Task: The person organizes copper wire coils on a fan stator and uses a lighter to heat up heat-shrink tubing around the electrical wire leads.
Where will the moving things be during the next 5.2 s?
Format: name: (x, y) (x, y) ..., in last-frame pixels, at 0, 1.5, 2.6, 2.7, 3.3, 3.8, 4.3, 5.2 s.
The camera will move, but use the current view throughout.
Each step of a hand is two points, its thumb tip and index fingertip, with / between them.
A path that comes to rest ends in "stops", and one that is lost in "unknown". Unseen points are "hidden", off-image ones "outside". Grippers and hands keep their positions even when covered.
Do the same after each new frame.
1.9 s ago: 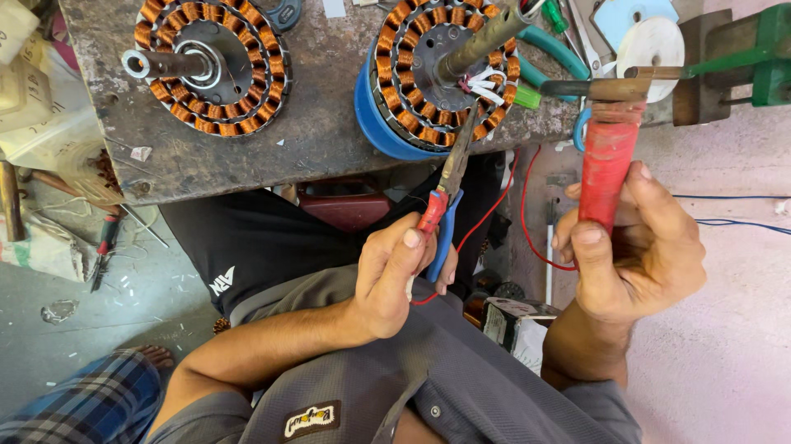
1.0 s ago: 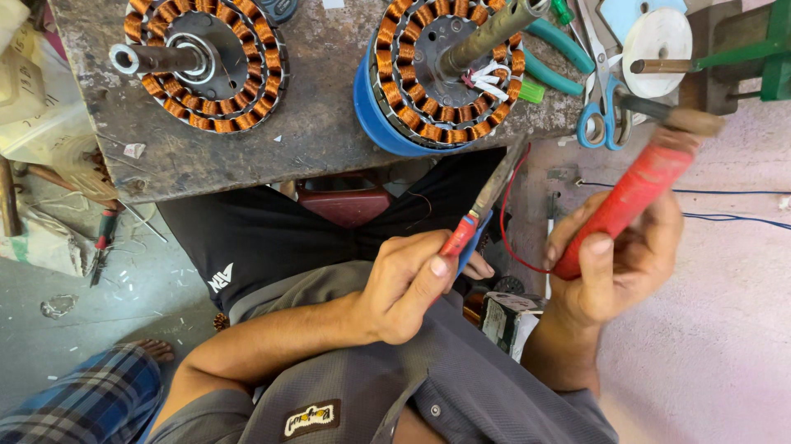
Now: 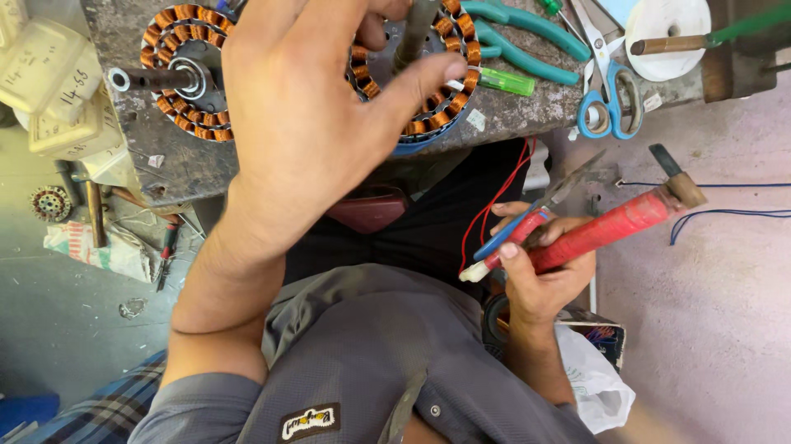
pliers with red and blue handles: (534, 216) (480, 224) (419, 202) stops
red-handled heating tool: (608, 227) (559, 223) (526, 203) (526, 201) (518, 194) (537, 176) (514, 177) (514, 176)
left hand: (429, 70)/(384, 36) (471, 307)/(434, 262) (394, 222)/(407, 263) (394, 219)/(408, 260) (400, 218)/(414, 258) (397, 214)/(406, 260) stops
right hand: (504, 241)/(545, 237) (458, 262)/(505, 241) (432, 225)/(474, 217) (433, 224)/(474, 215) (441, 219)/(474, 210) (512, 221)/(571, 180) (503, 214)/(547, 171) (501, 217)/(548, 173)

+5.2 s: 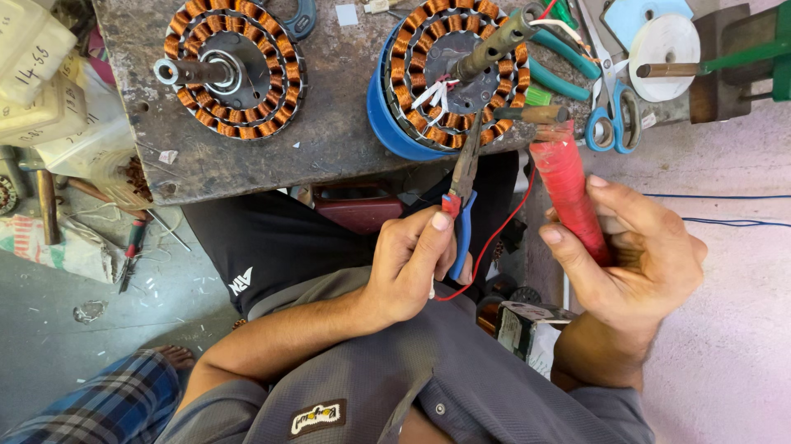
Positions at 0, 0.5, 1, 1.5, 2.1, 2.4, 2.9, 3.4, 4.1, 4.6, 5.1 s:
pliers with red and blue handles: (459, 200) (458, 200) (459, 201) (459, 201) (459, 202) (459, 202) (459, 204) (468, 213) (494, 225) (471, 180) hidden
red-handled heating tool: (565, 183) (565, 183) (565, 183) (558, 180) (560, 178) (569, 178) (629, 176) (566, 204) (513, 227) (505, 185) hidden
left hand: (441, 216)/(440, 263) (441, 216)/(441, 263) (440, 217)/(441, 262) (440, 217)/(442, 262) (440, 217)/(442, 262) (440, 217)/(442, 263) (437, 221)/(446, 267) (436, 230)/(455, 275) (493, 248)/(477, 256) (477, 188)/(470, 184) (464, 209)/(465, 180)
right hand: (547, 222)/(604, 182) (547, 222)/(606, 184) (548, 221)/(604, 182) (543, 218)/(598, 179) (545, 217)/(600, 176) (549, 218)/(609, 179) (580, 226)/(656, 200) (536, 237)/(590, 208) (500, 245)/(509, 227) (495, 196)/(503, 187) (481, 180)/(500, 153)

